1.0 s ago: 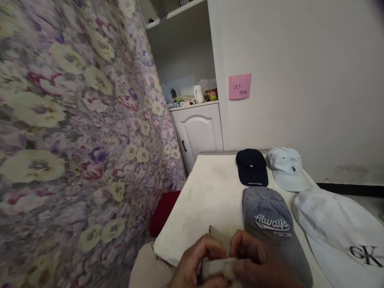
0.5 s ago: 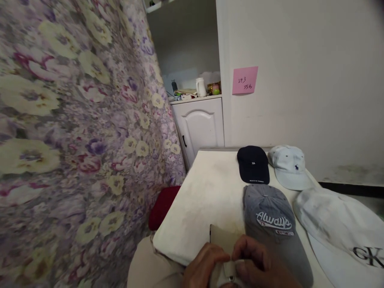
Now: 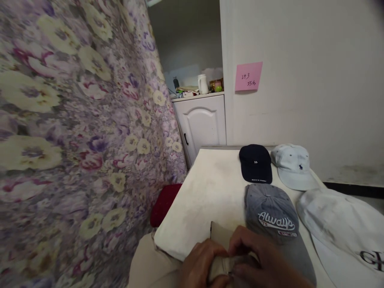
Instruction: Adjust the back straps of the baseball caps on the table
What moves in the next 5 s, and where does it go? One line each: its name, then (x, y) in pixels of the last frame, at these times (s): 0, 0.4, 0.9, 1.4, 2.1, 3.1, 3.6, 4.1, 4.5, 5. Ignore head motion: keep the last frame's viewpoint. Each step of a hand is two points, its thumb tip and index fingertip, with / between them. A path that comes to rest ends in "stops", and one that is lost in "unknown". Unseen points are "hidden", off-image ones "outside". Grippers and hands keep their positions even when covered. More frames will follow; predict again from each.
right hand: (243, 275)/(236, 262) (238, 275)/(232, 262) (233, 272)/(237, 270) (234, 265)/(241, 268) (241, 269)/(240, 263) (239, 270)/(241, 265) (235, 266)/(241, 268) (238, 273)/(239, 266) (241, 275)/(242, 266) (242, 270)/(243, 267)

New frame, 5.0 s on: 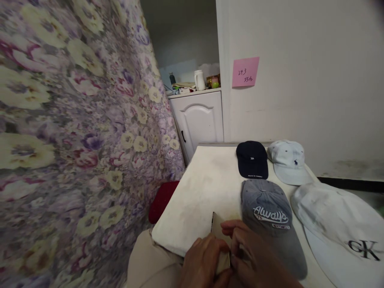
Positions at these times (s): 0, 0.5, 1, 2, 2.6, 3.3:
left hand: (216, 276)/(227, 258) (218, 274)/(228, 256) (224, 273)/(228, 260) (219, 284)/(228, 262) (219, 274)/(215, 256) (224, 270)/(214, 282)
right hand: (236, 262)/(236, 259) (236, 259)/(237, 262) (237, 263)/(237, 263) (233, 272)/(229, 255) (237, 274)/(225, 244) (238, 262)/(231, 249)

